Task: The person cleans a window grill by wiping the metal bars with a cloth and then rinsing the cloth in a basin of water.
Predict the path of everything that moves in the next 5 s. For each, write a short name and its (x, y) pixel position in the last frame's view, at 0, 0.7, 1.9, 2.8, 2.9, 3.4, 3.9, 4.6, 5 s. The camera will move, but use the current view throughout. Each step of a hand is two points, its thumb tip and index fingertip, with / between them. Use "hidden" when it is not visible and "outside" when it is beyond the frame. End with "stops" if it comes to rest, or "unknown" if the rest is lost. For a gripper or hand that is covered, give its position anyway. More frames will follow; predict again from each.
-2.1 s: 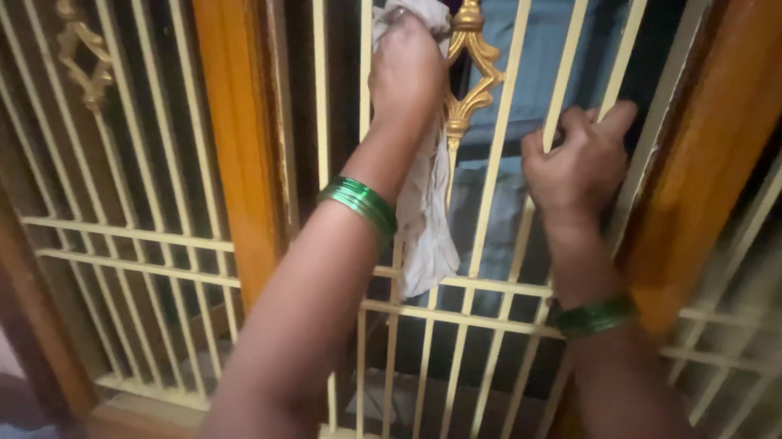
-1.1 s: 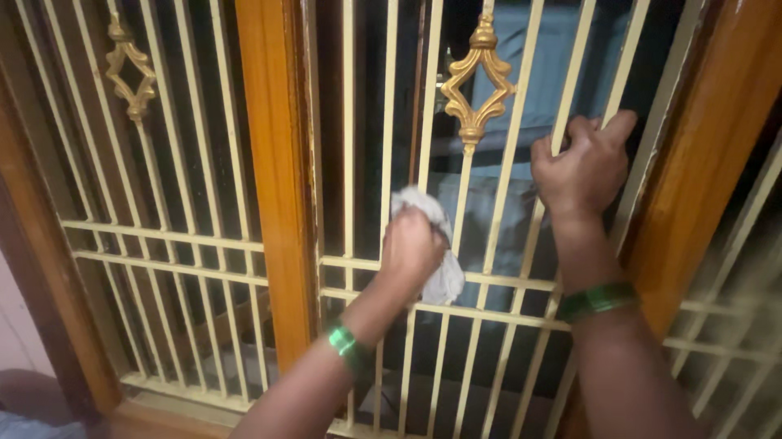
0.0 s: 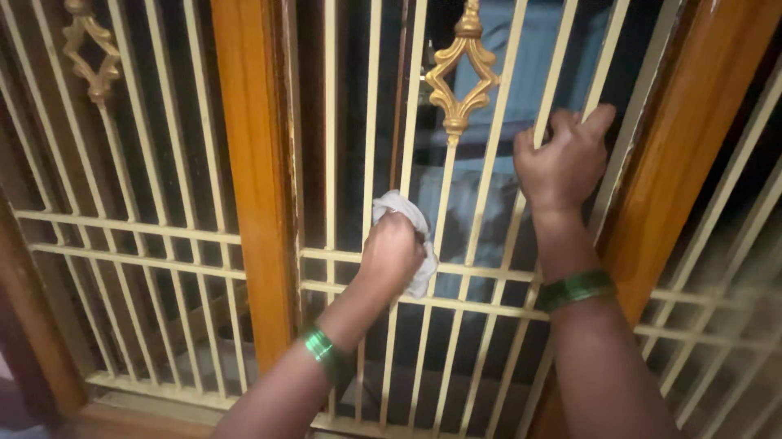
white cloth: (415, 229) (405, 208) (441, 216) (501, 115) (497, 124) (464, 229) (479, 220) (526, 20) (514, 82)
left hand: (413, 241)/(405, 237) (414, 225)/(404, 222) (448, 236)/(442, 239) (521, 140)/(512, 132) (514, 146)/(504, 143) (476, 253)/(475, 256) (474, 253)/(471, 244) (538, 38)/outside unknown
right hand: (530, 130)/(552, 131) (531, 129)/(552, 129) (533, 128)/(555, 130) (528, 126)/(559, 131) (538, 123)/(558, 127) (536, 128)/(555, 131) (536, 126)/(556, 131) (532, 122)/(555, 125) (544, 120)/(557, 115)

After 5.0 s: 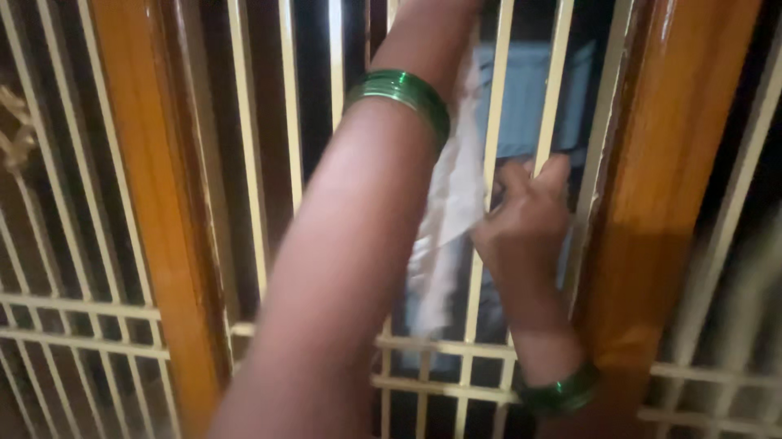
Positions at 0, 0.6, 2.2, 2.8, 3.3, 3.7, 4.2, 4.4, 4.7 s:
white cloth: (461, 140) (461, 222) (453, 179) (459, 195) (486, 213) (503, 224) (504, 355) (486, 378) (476, 317)
right hand: (492, 183)/(506, 176) (487, 183)/(503, 175) (486, 189)/(511, 189) (492, 183)/(518, 189) (525, 224)/(511, 210) (497, 218)/(523, 202) (531, 229)/(555, 198) (533, 238)/(560, 208) (535, 244)/(556, 215)

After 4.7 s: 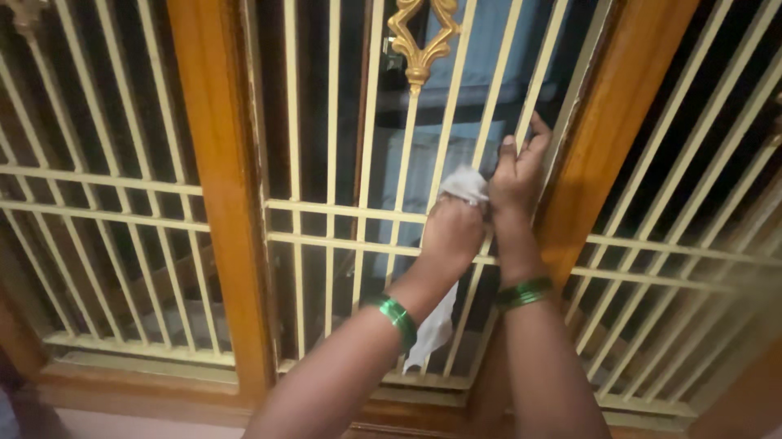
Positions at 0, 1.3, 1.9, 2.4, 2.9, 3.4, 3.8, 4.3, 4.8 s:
white cloth: (455, 201) (405, 333) (470, 200) (495, 144) (558, 40) (490, 165) (468, 201) (470, 206) (406, 227)
left hand: (472, 214)/(472, 214) (379, 318)/(372, 303) (285, 99)/(259, 56) (306, 141)/(290, 76) (317, 158)/(302, 116) (315, 143)/(299, 115) (315, 144)/(299, 119) (318, 145)/(303, 127) (320, 146)/(302, 128)
right hand: (510, 139)/(531, 115) (447, 302)/(437, 277) (502, 132)/(502, 106) (546, 33)/outside outside (511, 121)/(549, 79) (473, 183)/(505, 165) (456, 221)/(482, 196) (350, 236)/(355, 219)

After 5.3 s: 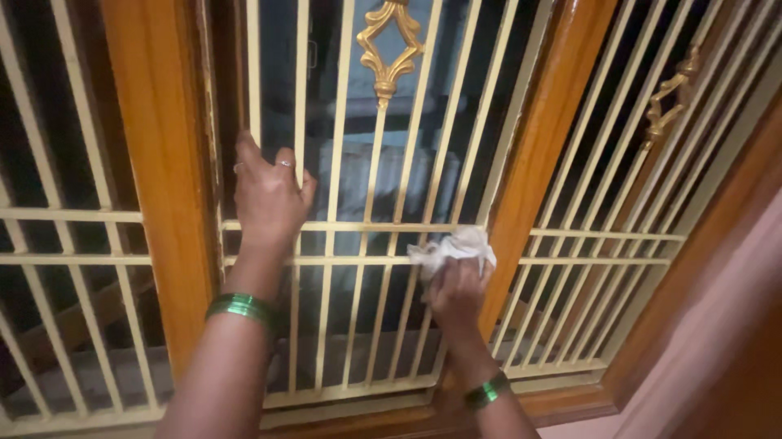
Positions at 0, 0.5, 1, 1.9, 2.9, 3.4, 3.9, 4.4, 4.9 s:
white cloth: (456, 250) (499, 229) (461, 306) (453, 354) (421, 400) (405, 277) (434, 211) (443, 191) (454, 161)
left hand: (304, 173)/(285, 159) (302, 177)/(283, 162) (304, 183)/(283, 167) (307, 188)/(284, 175) (298, 191)/(283, 174) (301, 193)/(285, 178) (300, 182)/(278, 180) (300, 170)/(282, 167) (299, 216)/(283, 203)
right hand: (438, 268)/(449, 250) (511, 178)/(560, 159) (460, 317)/(485, 308) (459, 338)/(487, 320) (406, 395)/(424, 381) (417, 226)/(462, 198) (433, 155)/(484, 135) (442, 161)/(468, 153) (442, 146)/(458, 130)

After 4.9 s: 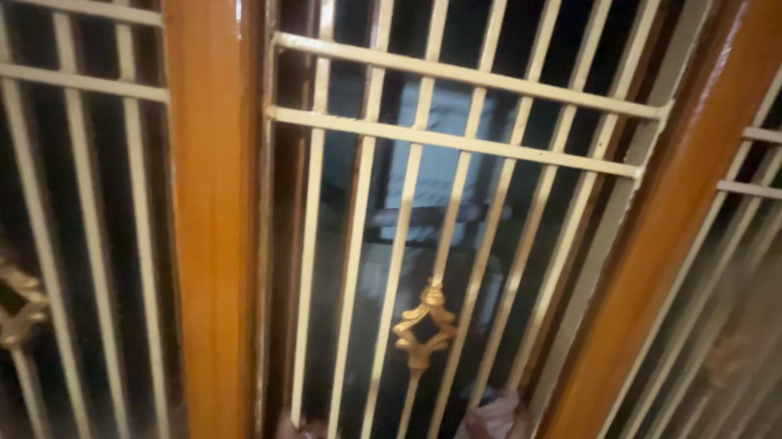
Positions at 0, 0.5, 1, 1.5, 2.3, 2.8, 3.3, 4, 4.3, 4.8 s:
white cloth: (491, 415) (545, 342) (497, 390) (538, 328) (494, 432) (545, 328) (506, 420) (512, 405) outside (525, 339)
left hand: (331, 425)/(316, 407) (376, 377)/(350, 341) (386, 153)/(361, 35) (377, 158)/(371, 31) (374, 146)/(327, 96) (384, 152)/(329, 92) (389, 137)/(335, 106) (397, 138)/(337, 122) (389, 134)/(336, 120) (383, 126)/(324, 104)
right hand: (479, 397)/(495, 371) (551, 324)/(561, 280) (521, 332)/(561, 310) (604, 199)/(619, 190) (530, 360)/(546, 357) (594, 198)/(605, 204) (522, 388)/(525, 382) (565, 282)/(575, 284) (515, 385)/(522, 387) (579, 204)/(593, 198)

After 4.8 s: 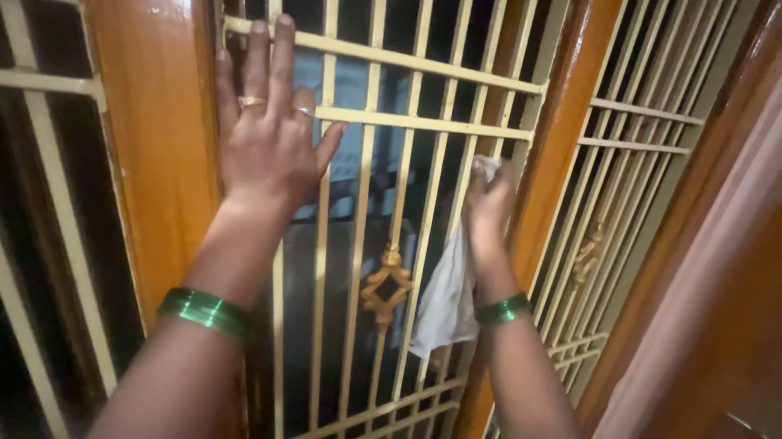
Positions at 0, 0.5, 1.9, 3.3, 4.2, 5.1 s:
white cloth: (452, 274) (425, 382) (408, 378) (409, 349) (405, 383) (418, 336)
left hand: (342, 118)/(290, 101) (344, 123)/(300, 107) (342, 117)/(299, 101) (331, 118)/(289, 100) (331, 120)/(295, 81) (328, 143)/(304, 76)
right hand: (478, 171)/(487, 166) (436, 331)/(440, 327) (419, 322)/(426, 319) (426, 255)/(436, 255) (417, 321)/(422, 326) (431, 251)/(432, 255)

